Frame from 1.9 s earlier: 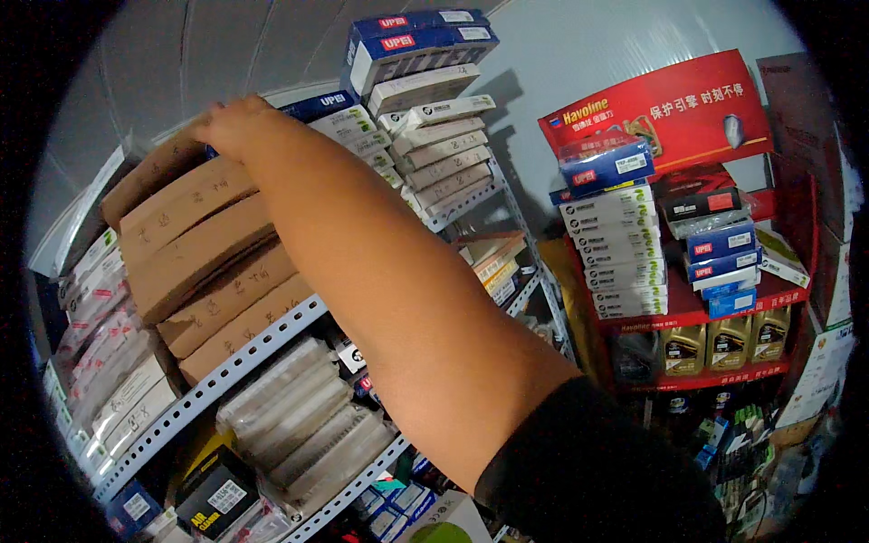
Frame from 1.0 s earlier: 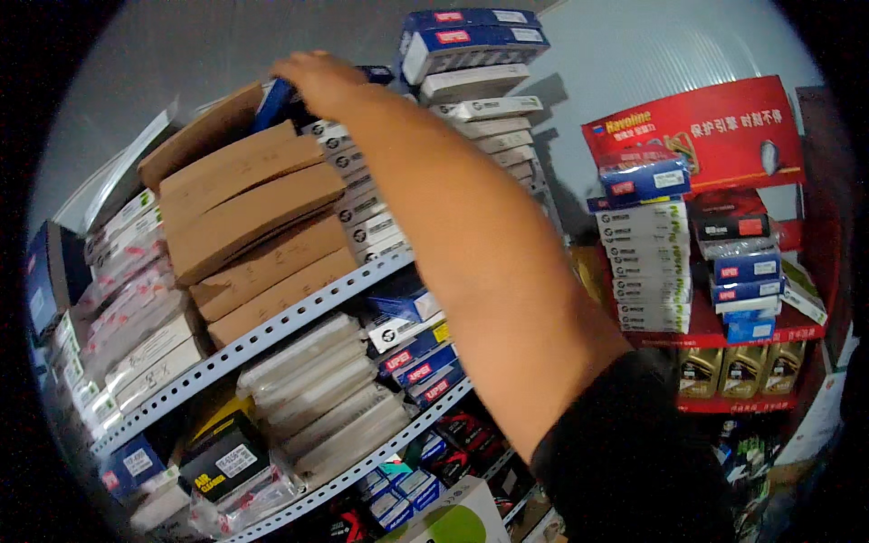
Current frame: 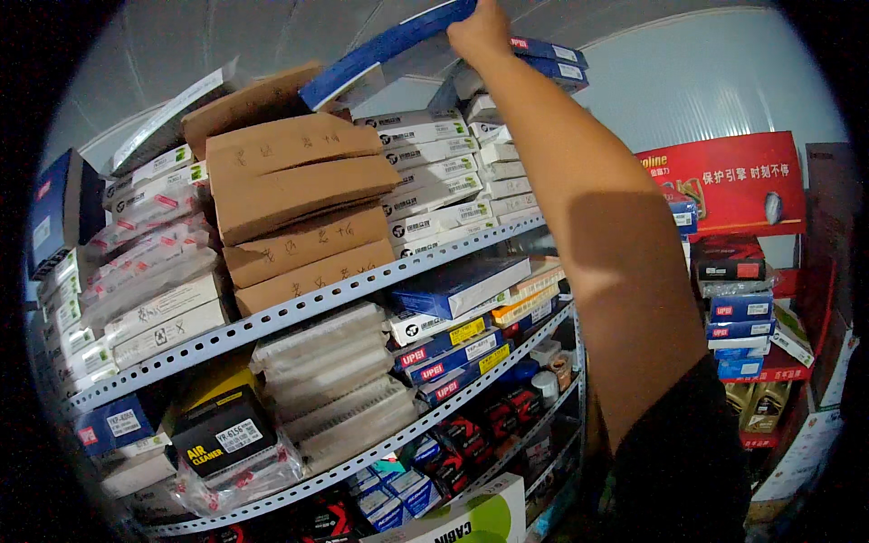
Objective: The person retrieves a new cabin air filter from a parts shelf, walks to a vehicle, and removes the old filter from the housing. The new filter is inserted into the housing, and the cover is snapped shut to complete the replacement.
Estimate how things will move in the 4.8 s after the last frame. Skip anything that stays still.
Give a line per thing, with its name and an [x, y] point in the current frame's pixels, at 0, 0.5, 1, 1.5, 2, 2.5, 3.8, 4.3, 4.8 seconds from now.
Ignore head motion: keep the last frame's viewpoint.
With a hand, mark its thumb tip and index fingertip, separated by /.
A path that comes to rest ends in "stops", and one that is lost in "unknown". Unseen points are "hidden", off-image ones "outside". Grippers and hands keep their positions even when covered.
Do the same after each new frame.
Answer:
blue UPEI cabin filter box: [391, 57] [587, 10] [657, 307] [621, 442] [605, 464] [602, 472] [648, 450] [651, 440] [644, 433]
white and green cabin filter box: [462, 519] [503, 511] [538, 491] [517, 516] [507, 531] [509, 529] [320, 48] hidden hidden
left hand: outside outside outside/[490, 539] outside outside outside [341, 52]/[340, 22] unknown
right hand: [461, 21]/outside [652, 56]/[672, 38] [682, 399]/[668, 389] [651, 476]/[644, 473] [643, 488]/[620, 487] [645, 482]/[628, 488] [684, 473]/[666, 469] [665, 480]/[651, 469] [660, 487]/[649, 478]

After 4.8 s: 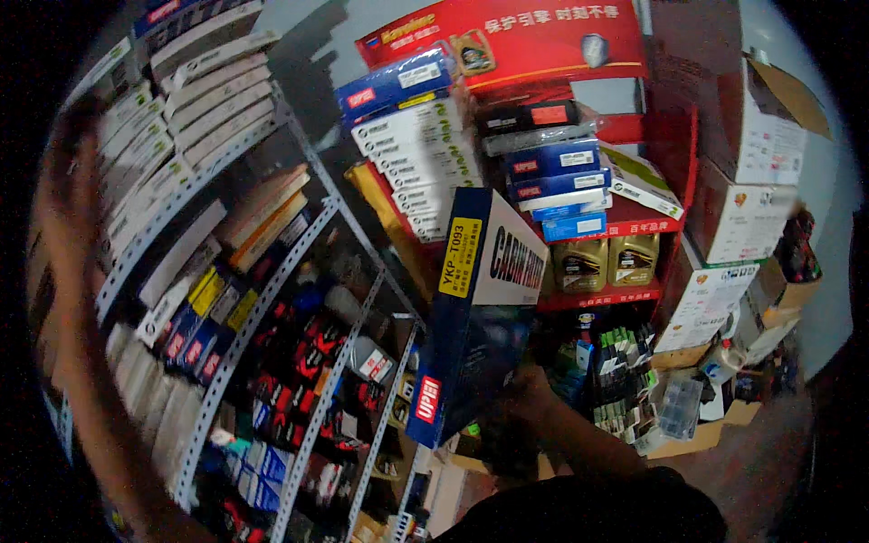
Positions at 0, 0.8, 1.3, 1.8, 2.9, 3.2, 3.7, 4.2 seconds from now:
blue UPEI cabin filter box: [475, 319] [557, 376] [677, 462] [759, 441] outside [543, 542] [480, 491] [423, 442]
right hand: [511, 382]/[493, 373] [613, 397]/[601, 377] [693, 407]/[676, 406] [760, 454]/[764, 440] [633, 504]/[626, 468] [583, 501]/[572, 466] [513, 451]/[500, 422] [482, 413]/[474, 385]

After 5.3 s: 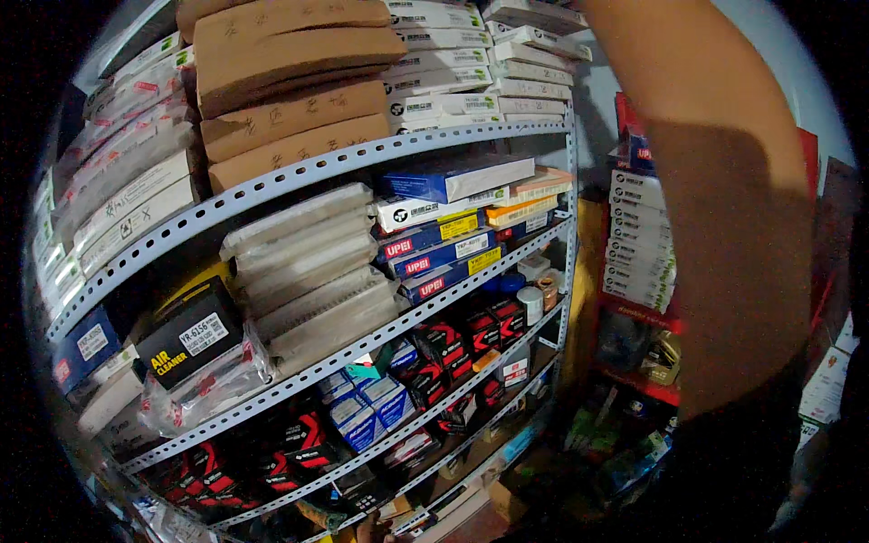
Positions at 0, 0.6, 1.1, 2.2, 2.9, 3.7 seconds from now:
blue UPEI box marked FILTER: [458, 178] [458, 178] [434, 168] [576, 375] outside outside
left hand: [384, 540]/[368, 521] [395, 519]/[382, 503] [637, 518]/[686, 496] [581, 418]/[554, 400] outside outside

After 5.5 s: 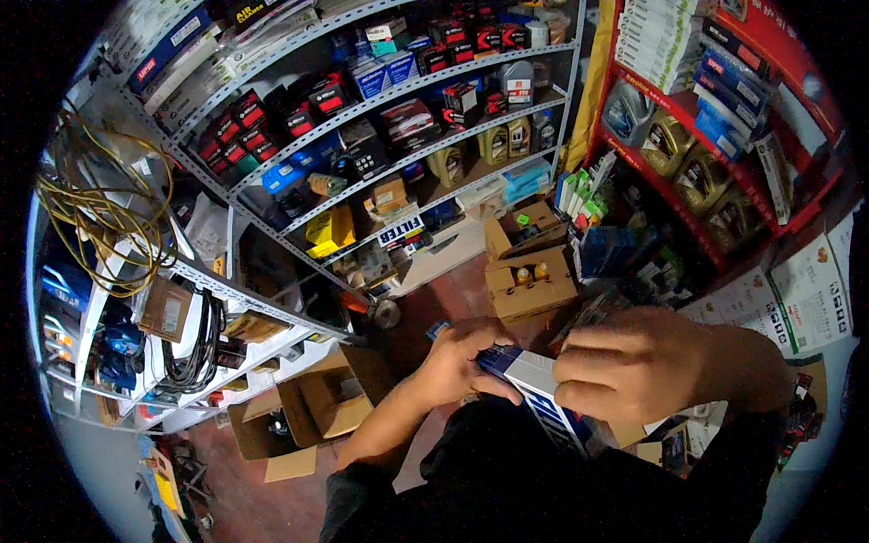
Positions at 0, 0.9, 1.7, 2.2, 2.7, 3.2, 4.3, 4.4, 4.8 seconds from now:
blue UPEI box marked FILTER: [532, 394] [513, 368] [515, 362] [485, 359] [476, 361] [491, 371] [447, 363] [432, 357] [429, 339]
left hand: [514, 401]/[511, 348] [506, 391]/[510, 343] [496, 378]/[485, 333] [482, 371]/[460, 332] [473, 371]/[453, 337] [487, 373]/[468, 335] [445, 365]/[439, 333] [429, 356]/[424, 329] [419, 340]/[413, 319]
right hand: [587, 403]/[585, 387] [573, 419]/[573, 409] [555, 374]/[558, 360] [531, 360]/[537, 345] [517, 353]/[519, 341] [540, 356]/[546, 334] [486, 354]/[497, 333] [475, 357]/[486, 333] [469, 357]/[475, 339]

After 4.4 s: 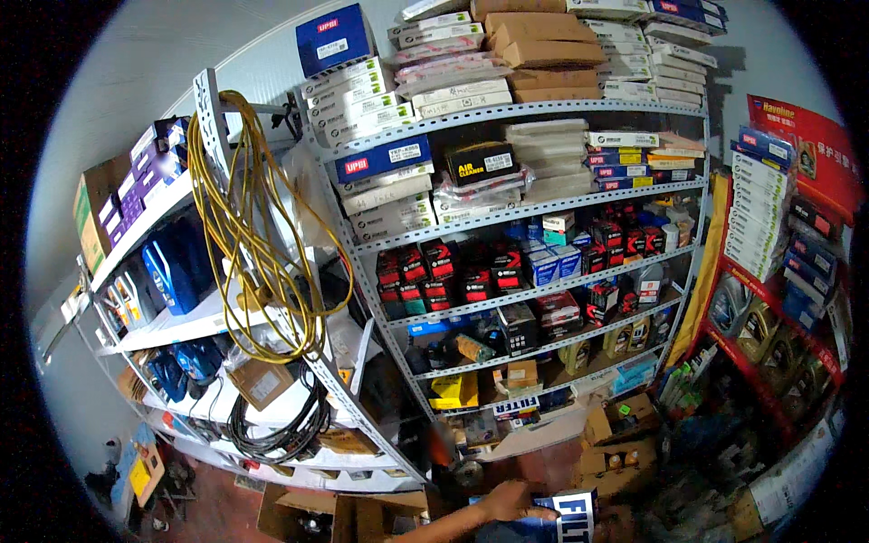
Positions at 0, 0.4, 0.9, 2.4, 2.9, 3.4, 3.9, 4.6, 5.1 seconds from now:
blue UPEI box marked FILTER: [557, 519] [549, 505] [559, 495] [589, 483] [588, 471] [618, 453] [624, 499] [640, 504] [642, 491]
left hand: [558, 517]/[547, 497] [541, 505]/[532, 487] [550, 492]/[545, 478] [602, 492]/[576, 472] [584, 483]/[563, 468] [576, 462]/[579, 426] [594, 468]/[593, 442] [611, 475]/[619, 449] [614, 446]/[610, 442]
right hand: [597, 520]/[610, 502] [583, 522]/[590, 509] [613, 515]/[617, 498] [618, 488]/[631, 481] [629, 477]/[646, 457] [639, 452]/[639, 427] [638, 450]/[631, 434] [669, 466]/[673, 450] [680, 469]/[682, 443]

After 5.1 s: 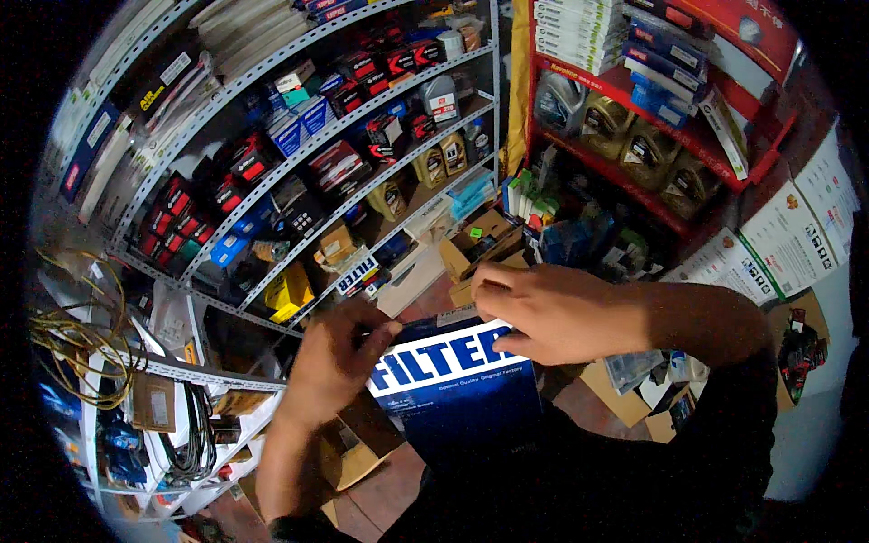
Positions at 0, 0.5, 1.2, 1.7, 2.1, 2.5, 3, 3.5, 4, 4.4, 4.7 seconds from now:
blue UPEI box marked FILTER: [459, 387] [433, 381] [447, 395] [452, 383] [440, 374] [484, 341] [518, 347] [658, 413] [708, 457] [723, 536] outside
yellow panel air filter: hidden hidden [441, 409] [429, 404] [408, 391] [371, 355] [388, 345] [461, 305] [668, 460] [700, 526] outside
left hand: [395, 335]/[390, 330] [408, 407]/[421, 352] [402, 431]/[427, 399] [408, 421]/[409, 393] [404, 404]/[390, 378] [319, 376]/[317, 349] [349, 357]/[344, 341] [409, 304]/[411, 286] [657, 424]/[653, 407] [711, 489]/[715, 480] [740, 522]/[747, 514]
right hand: [508, 345]/[495, 308] [491, 380]/[479, 360] [506, 380]/[489, 342] [481, 411]/[488, 339] [465, 401]/[467, 323] [515, 316]/[509, 272] [516, 314]/[524, 290] [683, 422]/[697, 417] [695, 495]/[696, 483] outside outside

